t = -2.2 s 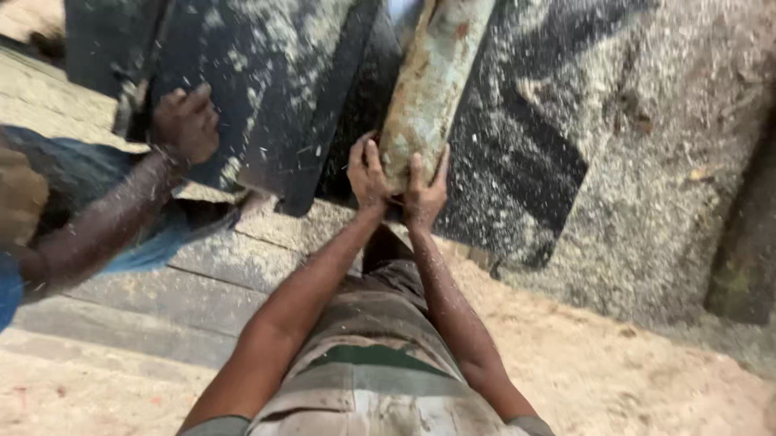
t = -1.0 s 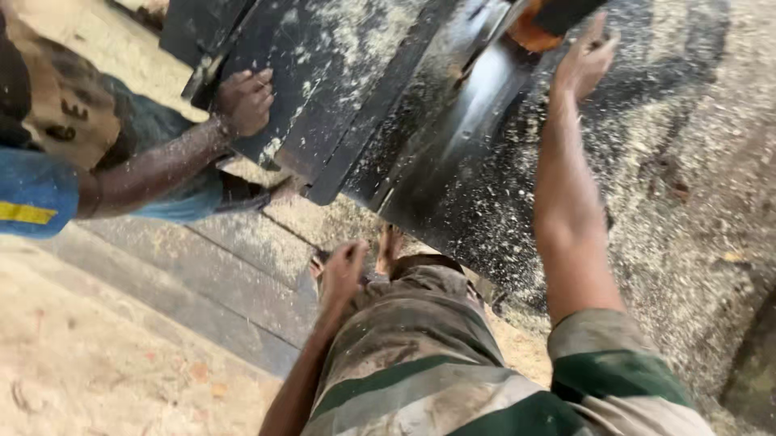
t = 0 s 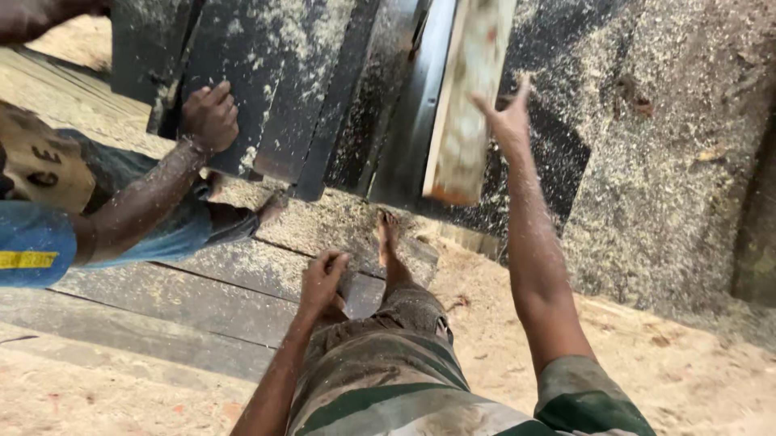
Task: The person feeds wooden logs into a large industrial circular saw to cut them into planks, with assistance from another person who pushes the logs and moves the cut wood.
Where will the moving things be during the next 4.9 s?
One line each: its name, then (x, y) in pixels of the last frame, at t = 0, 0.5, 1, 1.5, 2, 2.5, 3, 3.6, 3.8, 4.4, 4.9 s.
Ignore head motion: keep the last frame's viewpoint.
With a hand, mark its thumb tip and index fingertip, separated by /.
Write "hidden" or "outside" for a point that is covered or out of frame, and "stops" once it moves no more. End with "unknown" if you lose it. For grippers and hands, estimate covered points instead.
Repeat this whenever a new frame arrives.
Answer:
pale mottled log: (470, 91) (386, 192) (381, 135) (391, 83) (388, 87) (396, 47) (392, 25) (387, 13) (381, 5) hidden hidden
left hand: (345, 258)/(344, 257) (328, 280)/(348, 281) (369, 281)/(331, 214) (393, 176)/(353, 112) (335, 215)/(345, 190) (343, 146)/(360, 120) (352, 71)/(365, 40) (366, 36)/(347, 10) (372, 206)/(367, 186) (312, 345)/(312, 352) (341, 276)/(336, 273)
right hand: (471, 102)/(529, 83) (342, 237)/(411, 211) (339, 191)/(407, 168) (361, 102)/(421, 92) (372, 188)/(399, 178) (384, 119)/(413, 116) (420, 116)/(429, 103) (441, 202)/(454, 176) (425, 190)/(451, 155) (577, 270)/(620, 281) (711, 255)/(765, 266)

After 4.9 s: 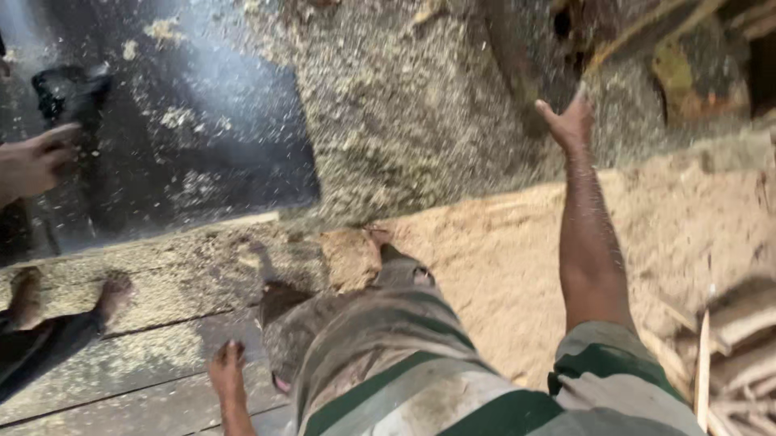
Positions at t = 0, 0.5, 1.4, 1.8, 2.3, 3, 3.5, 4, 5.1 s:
slender dark-barked log: (536, 55) (478, 20) (229, 69) (193, 79) (182, 83) (201, 233) (186, 251) (170, 223) (121, 101)
left hand: (235, 329)/(237, 327) (302, 344)/(301, 349) (292, 226)/(261, 227) (277, 202)/(273, 203) (242, 236)/(255, 228) (236, 393)/(235, 359) outside/(229, 390) (228, 403)/(205, 355) (187, 269)/(162, 241)
right hand: (538, 103)/(588, 84) (495, 84)/(532, 62) (266, 154)/(281, 105) (250, 180)/(274, 112) (221, 211)/(275, 179) (198, 326)/(227, 291) (193, 367)/(237, 321) (177, 333)/(222, 285) (128, 188)/(179, 153)

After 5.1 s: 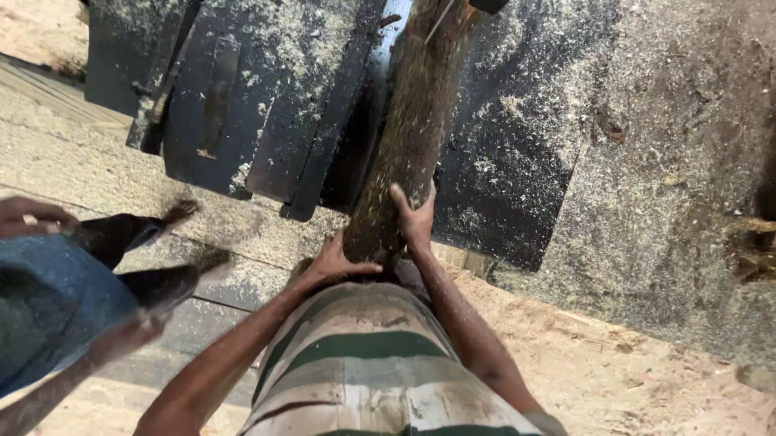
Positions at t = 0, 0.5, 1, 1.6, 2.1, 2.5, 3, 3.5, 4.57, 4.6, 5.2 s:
slender dark-barked log: (415, 115) (435, 97) (442, 70) (454, 60) (483, 23) (483, 23) (483, 23) (461, 198) (403, 208) (406, 199) (429, 146)
left hand: (377, 275)/(350, 227) (410, 222)/(366, 179) (439, 135)/(391, 102) (344, 270)/(342, 263) (299, 332)/(295, 334) (302, 345)/(295, 353) (313, 297)/(300, 288) (400, 341)/(385, 311) (357, 376)/(351, 341) (358, 369)/(352, 335) (414, 278)/(375, 227)
right hand: (396, 193)/(429, 180) (447, 126)/(460, 125) (481, 41)/(476, 41) (481, 32)/(509, 28) (515, 74)/(543, 58) (580, 254)/(621, 279) (550, 191)/(572, 184) (429, 238)/(485, 220) (372, 287)/(411, 265) (374, 279)/(416, 260) (396, 214)/(445, 190)

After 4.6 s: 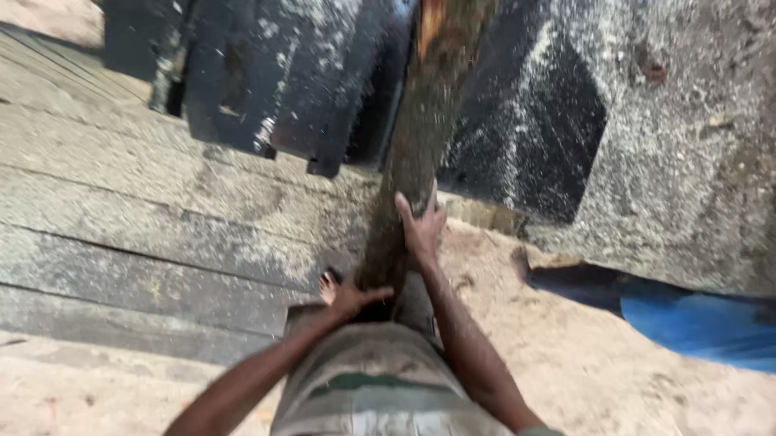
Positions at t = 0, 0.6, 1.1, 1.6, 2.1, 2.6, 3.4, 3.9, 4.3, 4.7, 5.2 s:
slender dark-barked log: (427, 121) (450, 62) (450, 39) (467, 24) (480, 14) outside (466, 84) (365, 222) (312, 242) (320, 188) (360, 138)
long black spacer bar: (349, 82) (349, 82) (349, 82) (349, 82) (349, 82) (361, 130) (320, 134) stops
left hand: (386, 292)/(377, 266) (437, 203)/(396, 154) (456, 140)/(404, 105) (456, 120)/(415, 104) (415, 181)/(407, 179) (308, 242)/(337, 235) (333, 303)/(325, 300) (350, 347)/(344, 314) (299, 388)/(292, 369) (295, 353)/(287, 325) (349, 304)/(308, 249)
right hand: (398, 203)/(438, 188) (418, 135)/(467, 112) (450, 73)/(479, 63) (467, 110)/(479, 91) (508, 8)/outside (360, 166)/(380, 144) (463, 124)/(499, 106) (339, 284)/(389, 251) (276, 325)/(336, 283) (273, 290)/(340, 251) (317, 226)/(383, 211)

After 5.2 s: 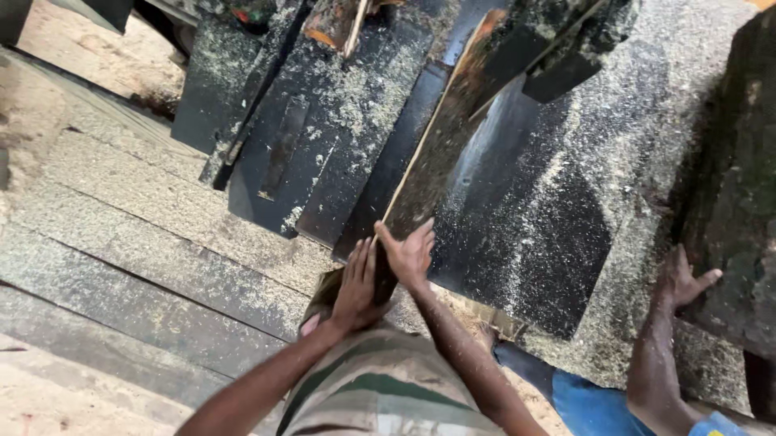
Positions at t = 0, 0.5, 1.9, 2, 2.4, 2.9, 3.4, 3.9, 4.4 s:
slender dark-barked log: (439, 145) (442, 130) (475, 91) (475, 91) hidden hidden hidden hidden (592, 182)
long black spacer bar: (390, 157) (390, 157) (390, 157) (390, 157) (398, 136) (398, 223) (423, 141) (394, 152) (394, 152)
left hand: (400, 302)/(370, 244) (427, 219)/(401, 168) (410, 179)/(403, 162) (373, 218)/(365, 213) (364, 215)/(366, 216) (352, 322)/(339, 314) (360, 227)/(367, 238) (304, 267)/(292, 292) (345, 304)/(331, 301)
right hand: (378, 226)/(435, 220) (410, 154)/(455, 153) (489, 274)/(510, 254) (485, 269)/(507, 249) (460, 234)/(481, 217) (381, 251)/(410, 238) (430, 179)/(431, 168) (503, 299)/(498, 290) (509, 224)/(551, 223)

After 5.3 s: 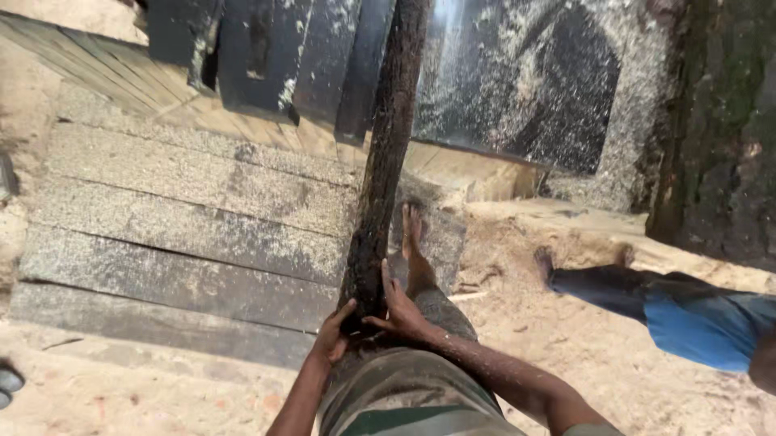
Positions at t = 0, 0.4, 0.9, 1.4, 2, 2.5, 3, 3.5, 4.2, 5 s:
slender dark-barked log: (388, 145) (412, 44) outside outside outside outside hidden hidden hidden hidden
long black spacer bar: (364, 63) (364, 63) (364, 63) (364, 63) (364, 63) (364, 63) (364, 63) (364, 63) (364, 63) (324, 21)
large thick dark log: (721, 133) (721, 133) (721, 133) (721, 133) (721, 133) (701, 113) (692, 93) (595, 73) (524, 56) (550, 13)
left hand: (354, 299)/(369, 301) (376, 158)/(384, 168) (405, 193)/(404, 197) (324, 226)/(328, 230) (443, 193)/(434, 193) (698, 290)/(740, 275) (616, 270)/(654, 246) (502, 176)/(481, 182) (425, 160)/(435, 166) (328, 128)/(311, 131)
right hand: (364, 316)/(389, 257) (381, 167)/(405, 139) (409, 66)/(455, 48) (440, 163)/(462, 135) (656, 303)/(650, 299) (733, 195)/(710, 192) (719, 223)/(693, 211) (644, 200)/(633, 185) (563, 162)/(599, 143) (622, 151)/(627, 146)

